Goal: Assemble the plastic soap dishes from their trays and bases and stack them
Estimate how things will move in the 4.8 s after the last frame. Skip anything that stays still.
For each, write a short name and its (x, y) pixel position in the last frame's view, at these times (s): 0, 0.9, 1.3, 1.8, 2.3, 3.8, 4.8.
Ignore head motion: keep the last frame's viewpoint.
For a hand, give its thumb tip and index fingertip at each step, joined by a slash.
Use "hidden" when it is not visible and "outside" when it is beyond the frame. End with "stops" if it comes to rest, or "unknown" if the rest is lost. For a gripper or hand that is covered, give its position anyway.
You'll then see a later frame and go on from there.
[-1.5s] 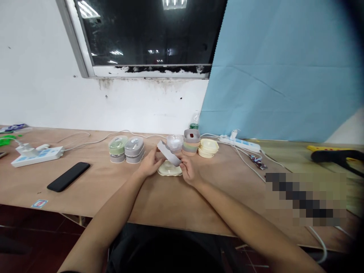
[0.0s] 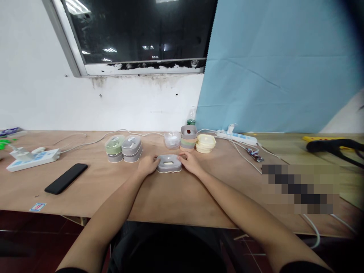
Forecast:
gray soap dish tray: (169, 162) (169, 163) (168, 163) (168, 163) (169, 164) (117, 130) (110, 140)
clear soap dish lid: (172, 138) (171, 139) (167, 148) (168, 149) (169, 159) (117, 126) (111, 135)
left hand: (159, 158)/(159, 159) (162, 159)/(159, 160) (159, 155)/(152, 145) (162, 154)/(156, 143) (163, 158)/(159, 154) (127, 140)/(103, 128) (136, 142)/(123, 134)
right hand: (178, 157)/(179, 155) (173, 141)/(173, 138) (176, 154)/(176, 148) (178, 150)/(179, 145) (175, 153)/(174, 156) (176, 151)/(175, 151) (185, 145)/(184, 146)

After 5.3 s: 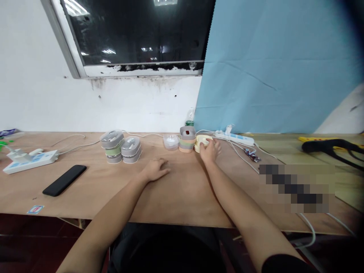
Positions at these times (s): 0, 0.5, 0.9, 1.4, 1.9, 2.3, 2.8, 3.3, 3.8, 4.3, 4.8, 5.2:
cream soap dish base: (203, 140) (204, 127) (163, 157) (166, 163) (173, 165) (172, 165) (172, 165) (173, 165) (172, 168) (172, 168) (169, 167) (168, 165)
gray soap dish tray: (187, 132) (187, 132) (187, 132) (187, 132) (187, 130) (187, 131) (188, 133) (183, 136) (171, 149) (172, 161) (168, 159) (167, 159)
left hand: (170, 171)/(169, 162) (167, 163)/(165, 152) (157, 154)/(155, 148) (157, 156)/(156, 152) (166, 162)/(164, 157) (166, 163)/(165, 158) (167, 165)/(165, 159) (166, 164)/(164, 155) (158, 151)/(157, 151) (164, 159)/(159, 167) (160, 159)/(156, 163) (159, 158)/(155, 158)
right hand: (202, 143)/(206, 140) (206, 142)/(206, 139) (174, 152)/(175, 157) (186, 145)/(188, 137) (191, 144)/(190, 139) (189, 146)/(190, 136) (190, 145)/(188, 143) (188, 146)/(189, 141) (181, 148)/(181, 151) (179, 155)/(184, 162) (176, 153)/(179, 153) (174, 148)/(176, 138)

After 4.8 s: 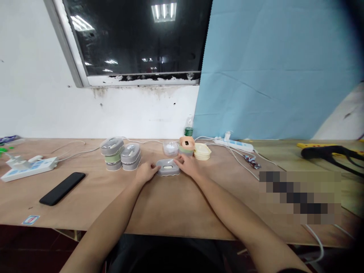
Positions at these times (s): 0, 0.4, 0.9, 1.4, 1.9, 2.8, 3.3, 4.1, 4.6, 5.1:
gray soap dish tray: (168, 167) (167, 166) (166, 166) (165, 167) (167, 167) (166, 166) (158, 154) (129, 148) stops
clear soap dish lid: (171, 147) (171, 147) (170, 148) (163, 157) (167, 162) (166, 162) (159, 151) (129, 144) stops
left hand: (160, 167)/(155, 171) (158, 165)/(155, 166) (158, 165)/(154, 163) (156, 159)/(150, 150) (163, 168)/(156, 156) (164, 174)/(159, 158) (157, 164)/(152, 147) (133, 151)/(123, 144) (150, 158)/(149, 154) (158, 173)/(156, 165)
right hand: (176, 160)/(179, 161) (173, 155)/(175, 145) (174, 156)/(176, 154) (172, 157)/(174, 162) (174, 157)/(177, 165) (173, 158)/(175, 165) (172, 159)/(174, 166) (172, 160)/(174, 164) (202, 148)/(208, 146) (200, 149)/(205, 149)

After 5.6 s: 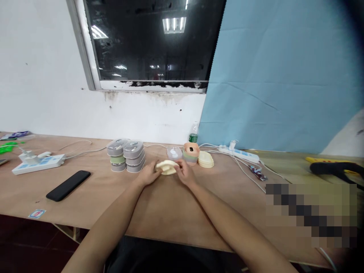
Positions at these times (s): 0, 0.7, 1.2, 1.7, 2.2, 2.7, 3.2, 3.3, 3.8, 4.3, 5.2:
cream soap dish base: (167, 166) (167, 174) (170, 176) (173, 179) (173, 179) (173, 179) (173, 179) (173, 179) (170, 184) (166, 181) (168, 183)
peach soap dish tray: (191, 149) (191, 149) (191, 148) (175, 150) (172, 162) (173, 162) (172, 172) (171, 173) (170, 176) (166, 172) (168, 175)
clear soap dish lid: (175, 152) (175, 152) (175, 152) (175, 152) (175, 152) (175, 152) (175, 152) (175, 152) (175, 152) (173, 154) (168, 160)
left hand: (161, 170)/(158, 160) (162, 174)/(162, 168) (163, 174)/(163, 169) (164, 170)/(157, 153) (163, 166)/(158, 162) (163, 166)/(161, 155) (162, 167)/(162, 164) (162, 167)/(162, 168) (162, 170)/(162, 170) (158, 168)/(158, 168) (162, 164)/(158, 153)
right hand: (176, 165)/(176, 162) (177, 166)/(180, 170) (192, 158)/(193, 154) (178, 164)/(184, 161) (186, 162)/(184, 168) (187, 160)/(186, 168) (180, 162)/(179, 170) (178, 165)/(178, 171) (178, 168)/(175, 166) (175, 162)/(175, 159) (180, 161)/(179, 158)

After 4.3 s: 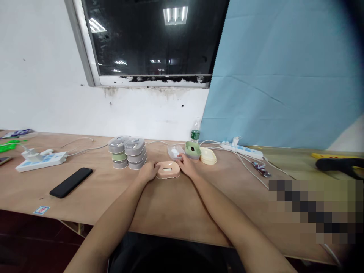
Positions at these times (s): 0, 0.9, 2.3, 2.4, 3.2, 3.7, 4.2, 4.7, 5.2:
peach soap dish tray: (168, 169) (170, 172) (171, 171) (171, 171) (172, 171) (158, 162) (154, 159) stops
clear soap dish lid: (175, 151) (170, 157) (171, 167) (170, 166) (171, 166) (157, 158) (153, 156) stops
left hand: (159, 165)/(160, 165) (164, 162)/(160, 150) (164, 166)/(158, 175) (162, 165)/(158, 174) (170, 171)/(170, 166) (162, 165)/(156, 163) (158, 164)/(155, 158) stops
right hand: (177, 159)/(177, 156) (182, 158)/(181, 156) (178, 161)/(183, 170) (178, 161)/(183, 170) (178, 160)/(181, 167) (178, 163)/(179, 165) (193, 153)/(192, 154) (204, 154)/(208, 154) (201, 156)/(203, 155)

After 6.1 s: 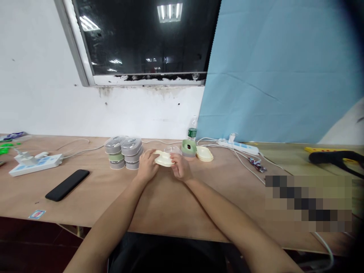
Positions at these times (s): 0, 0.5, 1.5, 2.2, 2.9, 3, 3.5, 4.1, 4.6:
cream soap dish base: (163, 159) (173, 165) (180, 182) (176, 176) (177, 176) (177, 176) (176, 182) stops
green soap dish tray: (189, 146) (189, 145) (189, 146) (186, 144) (192, 144) (194, 142) (174, 153) (176, 170) (179, 173)
left hand: (157, 162)/(158, 153) (164, 169)/(169, 163) (175, 192)/(178, 175) (172, 175)/(171, 168) (172, 177)/(171, 169) (172, 177)/(171, 169) (168, 165)/(160, 149) (168, 167)/(168, 163) (172, 171)/(170, 171)
right hand: (173, 164)/(171, 161) (193, 151)/(194, 147) (189, 153)/(188, 150) (190, 151)/(188, 150) (189, 154)/(188, 153) (189, 153)/(189, 153) (181, 155)/(183, 153) (182, 164)/(179, 165) (184, 167)/(183, 170)

